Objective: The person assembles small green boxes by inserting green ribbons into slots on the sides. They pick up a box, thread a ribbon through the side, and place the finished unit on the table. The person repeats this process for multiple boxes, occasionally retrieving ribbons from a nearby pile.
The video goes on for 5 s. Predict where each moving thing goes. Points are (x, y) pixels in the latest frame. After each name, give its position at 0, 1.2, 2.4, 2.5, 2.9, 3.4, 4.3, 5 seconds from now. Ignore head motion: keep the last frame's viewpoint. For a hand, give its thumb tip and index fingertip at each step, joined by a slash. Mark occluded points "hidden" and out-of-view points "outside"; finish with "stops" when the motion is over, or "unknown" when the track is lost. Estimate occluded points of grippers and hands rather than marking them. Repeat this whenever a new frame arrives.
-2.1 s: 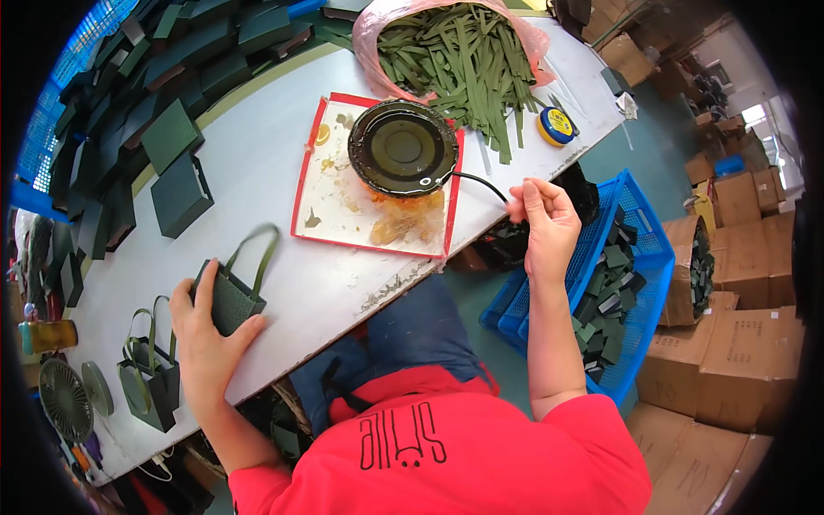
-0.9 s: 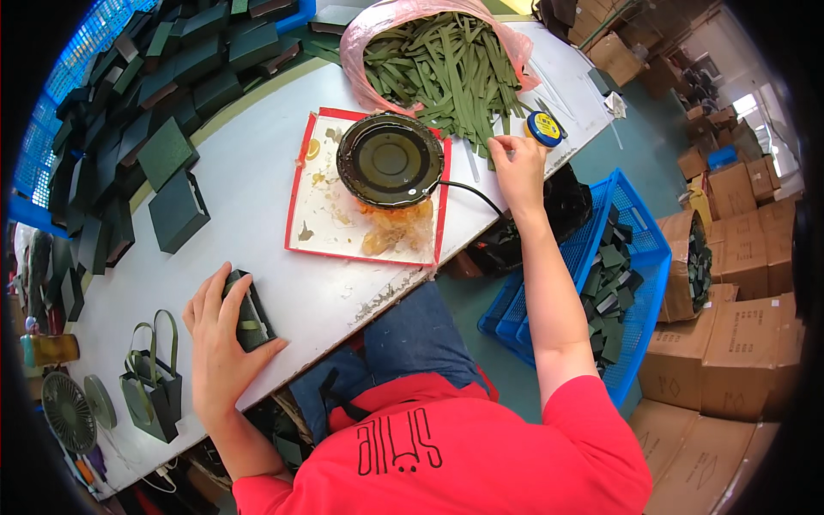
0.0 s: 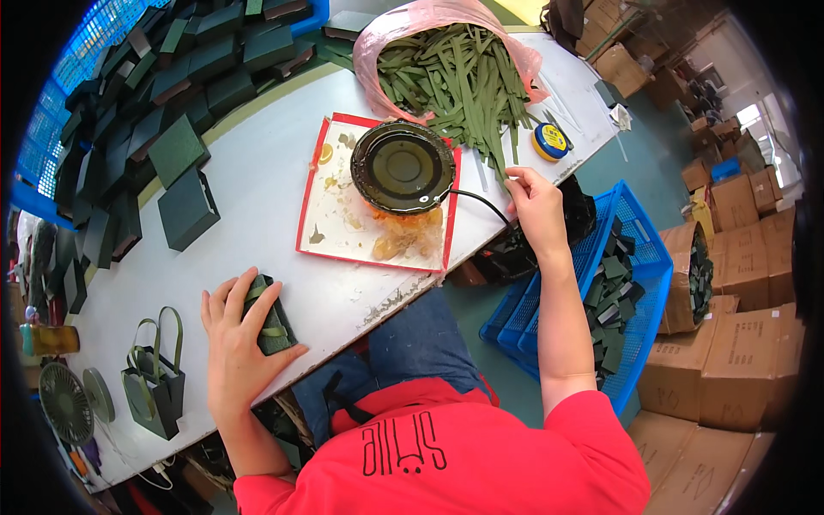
green box with ribbon handle: (269, 317) (270, 315) hidden hidden hidden (271, 313) (320, 330) (320, 330)
green ribbon strip: (512, 183) (532, 181) (462, 229) (455, 225) (441, 213) (441, 218) (352, 357) (360, 348)
right hand: (512, 180)/(509, 169) (518, 216)/(517, 201) (468, 229)/(461, 221) (460, 226)/(452, 223) (443, 209)/(439, 218) (443, 217)/(445, 226) (349, 355)/(365, 358) (365, 333)/(358, 342)

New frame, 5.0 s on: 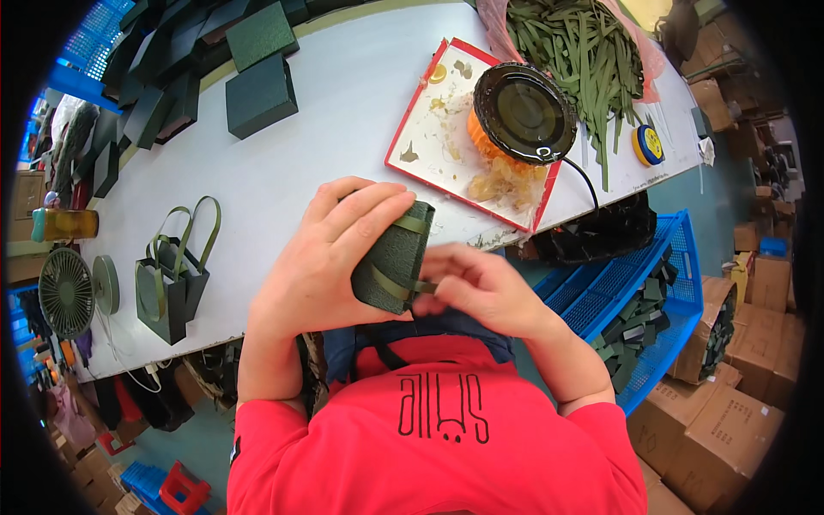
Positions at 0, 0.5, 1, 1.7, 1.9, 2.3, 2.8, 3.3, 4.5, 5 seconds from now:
green box with ribbon handle: (394, 256) (402, 251) (350, 263) (391, 263) (391, 263) (390, 263) (411, 274) (414, 279) (401, 253) (421, 257)
green ribbon strip: (426, 287) (444, 285) (483, 260) (490, 249) (489, 246) (502, 264) (463, 324) (480, 323) (493, 256) (466, 242)
left hand: (399, 297)/(411, 199) (420, 309)/(408, 186) (374, 319)/(356, 209) (403, 316)/(405, 208) (402, 316)/(405, 210) (401, 315)/(405, 210) (415, 327)/(431, 204) (416, 325)/(444, 218) (412, 301)/(414, 190) (423, 300)/(441, 204)
right hand: (438, 272)/(425, 280) (439, 310)/(417, 320) (564, 235)/(545, 216) (548, 170)/(530, 182) (543, 164)/(529, 181) (549, 180)/(537, 196) (456, 255)/(456, 271) (447, 256)/(457, 276) (509, 243)/(498, 236) (441, 283)/(444, 283)

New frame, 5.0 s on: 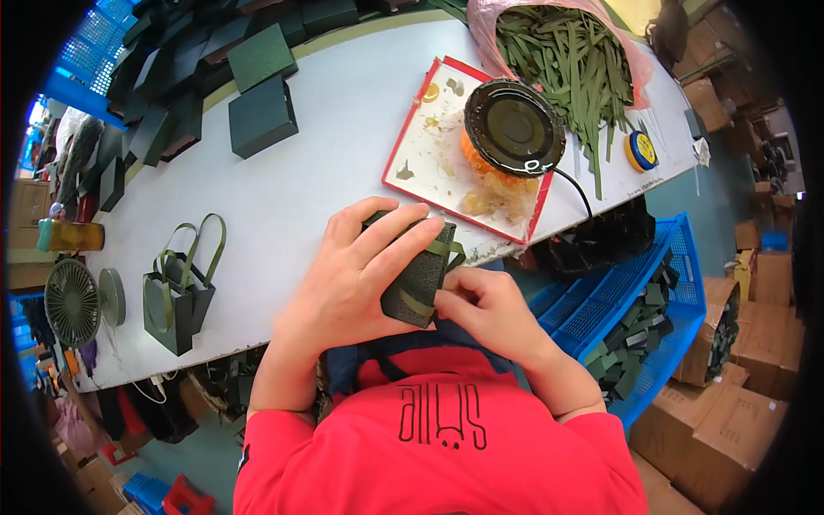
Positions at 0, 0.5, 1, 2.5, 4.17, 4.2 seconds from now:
green box with ribbon handle: (416, 270) (303, 221) (195, 289) hidden hidden hidden
green ribbon strip: (460, 255) (393, 196) (214, 212) hidden hidden hidden
plain green box: (261, 57) (261, 57) (261, 57) (268, 155) (279, 181) (279, 181)
plain dark green box: (263, 117) (263, 117) (263, 117) (236, 239) (207, 237) (207, 237)
left hand: (420, 312)/(433, 220) (337, 257)/(302, 180) (225, 284)/(180, 262) (257, 194)/(283, 144) (504, 310)/(525, 302) (505, 310)/(525, 300)
right hand: (437, 295)/(441, 296) (567, 227)/(561, 237) (559, 214)/(553, 221) (614, 195)/(613, 192) (530, 302)/(522, 298) (529, 300)/(521, 298)

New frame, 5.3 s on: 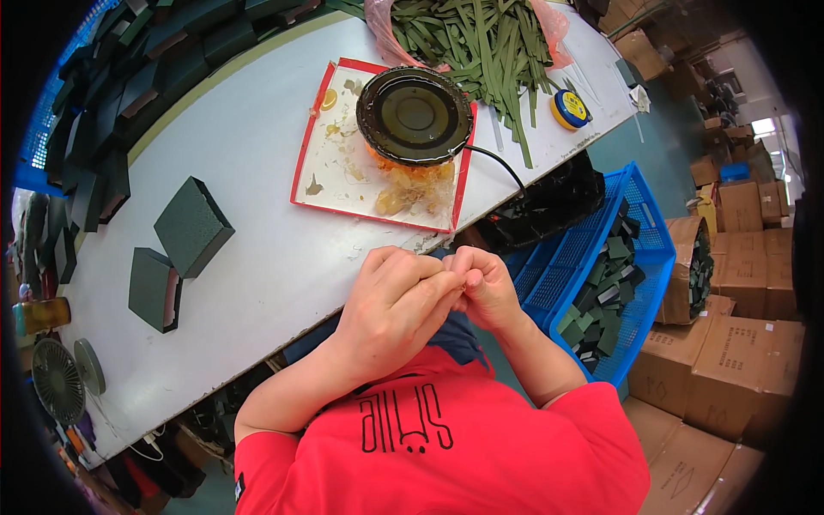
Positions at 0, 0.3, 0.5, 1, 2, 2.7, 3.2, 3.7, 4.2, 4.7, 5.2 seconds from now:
plain green box: (194, 227) (194, 227) (194, 227) (194, 227) (207, 219) (217, 248) (248, 252) (271, 252) (274, 251) (253, 248) (278, 245)
green ribbon strip: hidden hidden hidden (518, 141) (531, 118) (554, 126) (503, 210) (469, 166) (493, 159) hidden hidden
bin lined with black bag: (543, 203) (543, 203) (543, 203) (543, 203) (543, 203) (543, 203) (543, 203) (543, 203) (543, 203) (543, 203) (575, 191)
left hand: (450, 292)/(457, 280) (442, 282)/(452, 273) (431, 280)/(435, 282) (402, 315)/(408, 313) (244, 245)/(190, 198) (251, 283)/(193, 207) (262, 297)/(214, 215) (283, 292)/(259, 221) (281, 286)/(260, 218) (266, 281)/(231, 210) (303, 284)/(280, 252)
right hand: (476, 273)/(457, 288) (470, 268)/(456, 282) (500, 248)/(480, 255) (523, 161)/(535, 166) (540, 141)/(533, 130) (611, 145)/(608, 126) (511, 202)/(503, 206) (479, 166)/(469, 169) (498, 162)/(490, 169) (539, 249)/(540, 244) (496, 257)/(496, 257)

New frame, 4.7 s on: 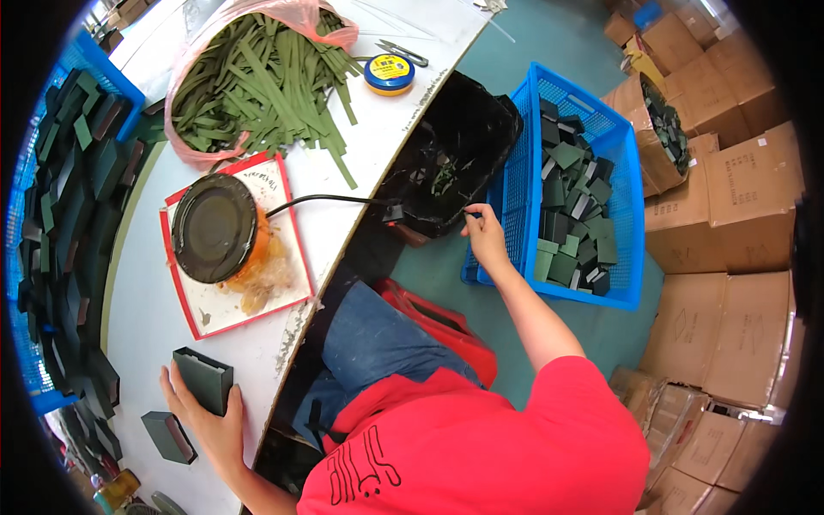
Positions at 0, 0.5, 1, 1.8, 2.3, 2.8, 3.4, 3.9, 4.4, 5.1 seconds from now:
tangle of ribbon and plastic scraps: (445, 176) (445, 176) (445, 176) (445, 176) (445, 176) (445, 173) (445, 170) (459, 166) (471, 152) (476, 146)
left hand: (227, 395)/(172, 363) (243, 391)/(209, 380) (280, 385)/(247, 364) (250, 418)/(216, 386) (242, 438)/(208, 409) (243, 434)/(209, 405) (249, 435)/(216, 410) (296, 409)/(280, 393) (440, 222)/(442, 218) (409, 192)/(410, 186)
right hand: (465, 217)/(465, 211) (439, 241)/(440, 240) (455, 230)/(457, 233) (417, 209)/(414, 206) (411, 221)/(407, 217) (419, 214)/(413, 209) (424, 214)/(433, 212) (441, 208)/(443, 207) (454, 189)/(452, 186) (457, 182)/(456, 178)

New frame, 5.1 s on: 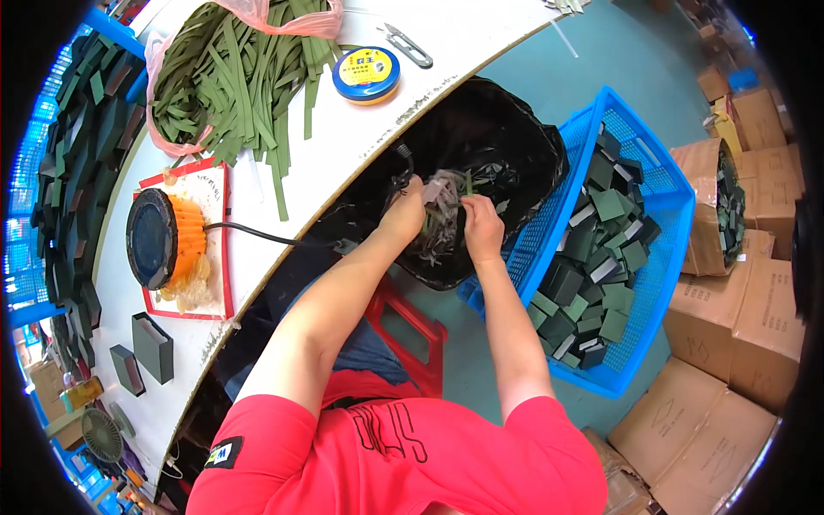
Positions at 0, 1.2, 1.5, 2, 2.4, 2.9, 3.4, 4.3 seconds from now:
gray cardboard scrap: hidden (430, 192) (423, 193) (456, 187) (451, 178) (455, 233) (436, 246) (330, 333)
pale cardboard scrap: hidden (463, 194) (482, 190) (492, 197) (500, 203) hidden hidden hidden
left hand: (413, 199)/(417, 192) (407, 195)/(402, 192) (410, 197)/(406, 187) (441, 188)/(441, 180) (438, 181)/(435, 181) (430, 234)/(437, 224) (410, 252)/(419, 240) (305, 346)/(300, 333)
right hand: (467, 205)/(468, 200) (477, 202)/(474, 205) (489, 200)/(487, 201) (470, 198)/(478, 183) (447, 196)/(451, 191) (482, 183)/(488, 190) (476, 176)/(483, 179) (347, 324)/(350, 314)

